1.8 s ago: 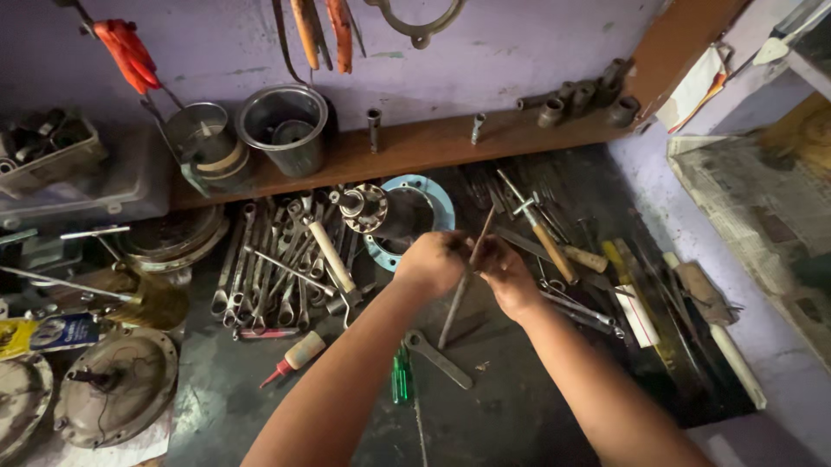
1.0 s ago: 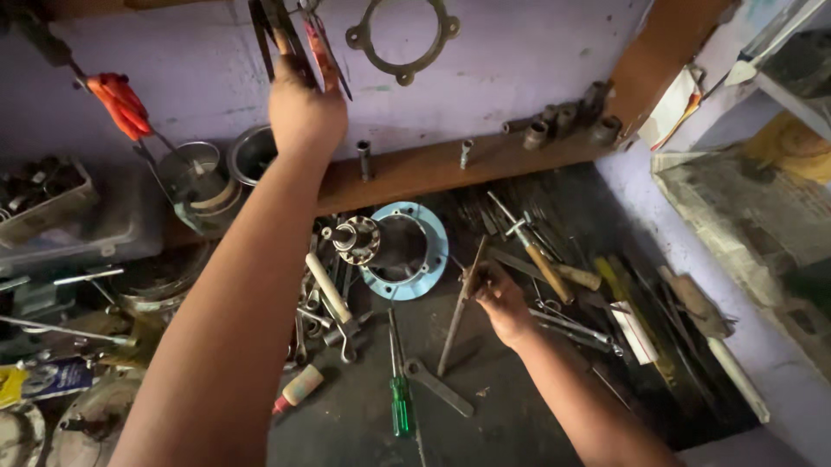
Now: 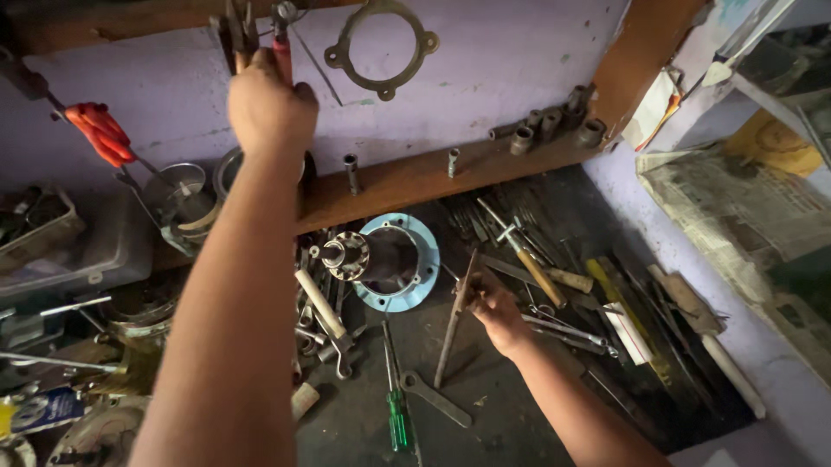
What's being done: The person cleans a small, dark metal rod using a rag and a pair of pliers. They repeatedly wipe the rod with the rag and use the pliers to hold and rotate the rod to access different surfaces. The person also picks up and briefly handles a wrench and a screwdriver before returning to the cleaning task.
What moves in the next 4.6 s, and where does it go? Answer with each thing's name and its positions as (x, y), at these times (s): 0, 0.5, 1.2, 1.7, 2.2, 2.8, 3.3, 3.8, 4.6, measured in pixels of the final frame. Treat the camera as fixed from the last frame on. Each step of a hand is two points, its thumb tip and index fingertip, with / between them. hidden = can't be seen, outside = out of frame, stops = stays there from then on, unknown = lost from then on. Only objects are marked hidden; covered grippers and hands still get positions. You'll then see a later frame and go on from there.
rusty metal snips: (461, 301) (457, 297) (456, 298) (459, 298) (474, 302) (480, 298) (471, 299) (455, 303) (419, 296)
red-handled pliers: (282, 52) (296, 56) (323, 191) (339, 271) (437, 322) (451, 315) (449, 317) (432, 324) (394, 346)
silver offset ring wrench: (565, 330) (565, 330) (565, 330) (565, 330) (565, 330) (565, 330) (565, 330) (565, 330) (479, 300)
left hand: (301, 88)/(280, 69) (295, 78)/(286, 55) outside (356, 285)/(367, 276) (442, 348)/(441, 330) (452, 358)/(444, 314) (465, 339)/(456, 320) (441, 337)/(441, 322) (415, 338)/(407, 319)
right hand: (471, 305)/(461, 289) (466, 300)/(459, 288) (469, 306)/(456, 294) (472, 300)/(464, 283) (488, 302)/(479, 285) (487, 319)/(477, 282) (482, 304)/(468, 276) (477, 307)/(472, 287) (485, 307)/(476, 292)

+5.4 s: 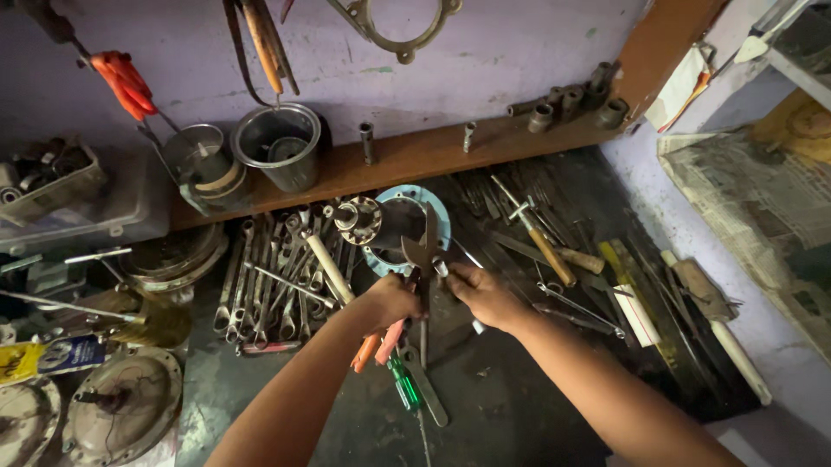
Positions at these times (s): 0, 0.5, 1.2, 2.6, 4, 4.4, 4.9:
rusty metal snips: (426, 263) (425, 267) (440, 269) (439, 264) (428, 262) (470, 259) (504, 276)
red-handled pliers: (396, 315) (393, 319) (405, 325) (404, 322) (395, 323) (433, 311) (477, 297)
silver offset ring wrench: (458, 296) (482, 285) (478, 259) (452, 314) (517, 251) (495, 241) (543, 260)
left hand: (419, 310)/(410, 303) (421, 316)/(409, 308) (429, 315)/(420, 313) (426, 318)/(420, 314) (420, 315)/(410, 309) (448, 319)/(442, 319) (483, 337)/(464, 318)
right hand: (449, 282)/(439, 281) (456, 272)/(453, 278) (485, 269)/(477, 254) (429, 382)/(426, 356) (518, 242)/(506, 248) (465, 281)/(484, 226) (515, 286)/(524, 248)

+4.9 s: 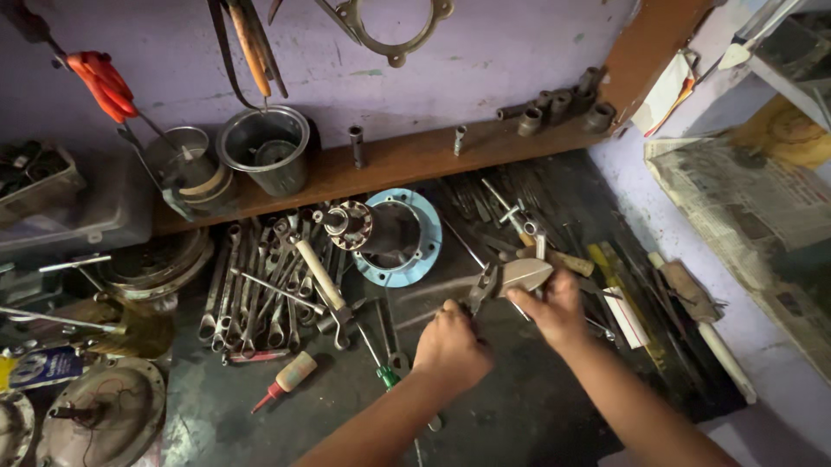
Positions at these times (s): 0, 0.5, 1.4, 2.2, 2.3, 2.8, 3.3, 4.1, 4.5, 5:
rusty metal snips: (500, 282) (495, 286) (433, 255) (409, 272) (406, 272) (402, 266) (405, 265) (420, 267) (445, 256) (440, 259)
red-handled pliers: (473, 302) (479, 307) (418, 303) (387, 303) (385, 303) (387, 302) (382, 306) (399, 316) (413, 308) (412, 307)
silver offset ring wrench: (540, 266) (545, 261) (456, 235) (437, 307) (434, 314) (425, 319) (436, 289) (449, 239) (473, 226) (481, 220)
left hand: (480, 344)/(460, 324) (478, 354)/(462, 323) (429, 305)/(423, 295) (405, 304)/(405, 312) (403, 303)/(404, 308) (400, 299)/(406, 305) (400, 305)/(402, 306) (415, 315)/(418, 311) (418, 321)/(418, 313) (423, 310)/(417, 303)
right hand: (512, 292)/(521, 254) (520, 297)/(523, 257) (439, 249)/(439, 216) (435, 275)/(427, 277) (431, 284)/(424, 285) (424, 281)/(418, 284) (432, 270)/(425, 282) (469, 228)/(444, 229) (504, 228)/(476, 222) (473, 185)/(488, 178)

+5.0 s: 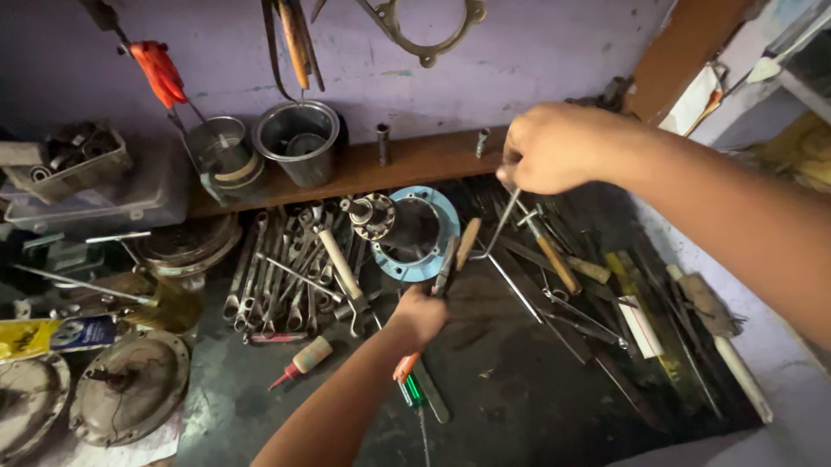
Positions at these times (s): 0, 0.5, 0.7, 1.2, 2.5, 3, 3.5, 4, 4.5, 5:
rusty metal snips: (461, 257) (437, 260) (438, 253) (448, 252) (471, 251) (465, 254) (470, 264) (461, 268) (453, 264) (443, 263)
red-handled pliers: (431, 301) (417, 298) (419, 296) (427, 307) (444, 298) (442, 282) (419, 310) (409, 298) (407, 292) (418, 303)
silver offset ring wrench: (506, 214) (455, 301) (461, 305) (475, 254) hidden hidden hidden hidden (472, 257) (462, 257)
left hand: (442, 304)/(436, 298) (431, 299)/(428, 294) (432, 298)/(429, 295) (435, 307)/(433, 301) (461, 310)/(456, 297) (438, 300)/(439, 281) (429, 302)/(431, 288) (427, 300)/(418, 283) (420, 289)/(423, 282) (432, 305)/(432, 288)
right hand: (501, 181)/(515, 175) (443, 366)/(439, 348) (447, 382)/(444, 375) (475, 267)/(473, 268) (478, 249)/(463, 240) (468, 256)/(458, 248) (481, 256)/(469, 244) (475, 261)/(461, 250) (460, 258)/(452, 247) (454, 258)/(446, 251)

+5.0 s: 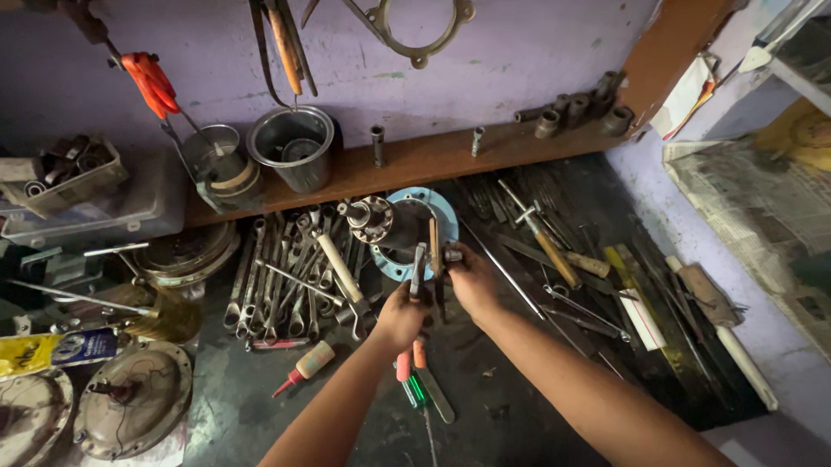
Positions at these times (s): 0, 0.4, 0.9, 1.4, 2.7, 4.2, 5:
red-handled pliers: (414, 305) (415, 307) (415, 314) (416, 316) (431, 317) (422, 315) (420, 316)
silver offset ring wrench: (456, 257) (454, 258) (448, 257) (447, 254) (456, 254) (462, 218) (450, 168)
left hand: (428, 306)/(427, 290) (422, 304)/(421, 306) (422, 309)/(417, 304) (431, 314)/(423, 301) (447, 292)/(434, 291) (442, 306)/(432, 297) (441, 306)/(429, 299)
right hand: (447, 259)/(439, 252) (445, 256)/(436, 257) (443, 259)/(435, 254) (442, 252)/(432, 251) (448, 255)/(439, 251) (450, 221)/(462, 184) (446, 138)/(445, 158)

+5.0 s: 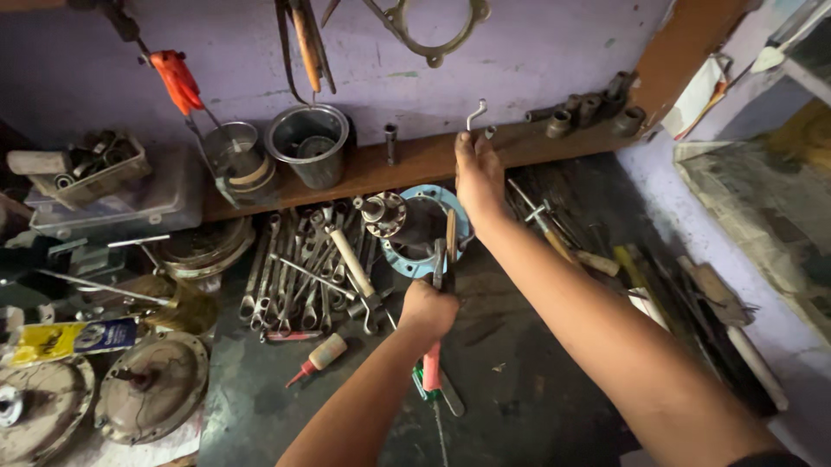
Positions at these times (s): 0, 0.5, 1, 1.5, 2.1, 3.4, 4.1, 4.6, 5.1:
rusty metal snips: (452, 249) (437, 245) (444, 248) (461, 240) (442, 251) (443, 258) (507, 244) (526, 251) (524, 264)
red-handled pliers: (435, 309) (422, 306) (427, 301) (444, 298) (425, 298) (434, 293) (431, 315) (458, 331) (458, 331)
silver offset ring wrench: (469, 162) (459, 252) (475, 270) (472, 178) (508, 315) (529, 266) (553, 255) (501, 280) (558, 251)
left hand: (456, 299)/(444, 292) (444, 287)/(438, 286) (445, 285)/(439, 291) (453, 294)/(447, 290) (444, 290)/(442, 291) (441, 302)/(445, 281) (435, 303)/(432, 287) (490, 262)/(483, 257) (513, 263)/(509, 262)
right hand: (466, 133)/(465, 152) (441, 266)/(444, 252) (491, 297)/(477, 286) (460, 186)/(457, 190) (498, 312)/(485, 303) (505, 278)/(509, 274) (493, 259)/(491, 235) (524, 266)/(521, 246) (510, 279)/(511, 258)

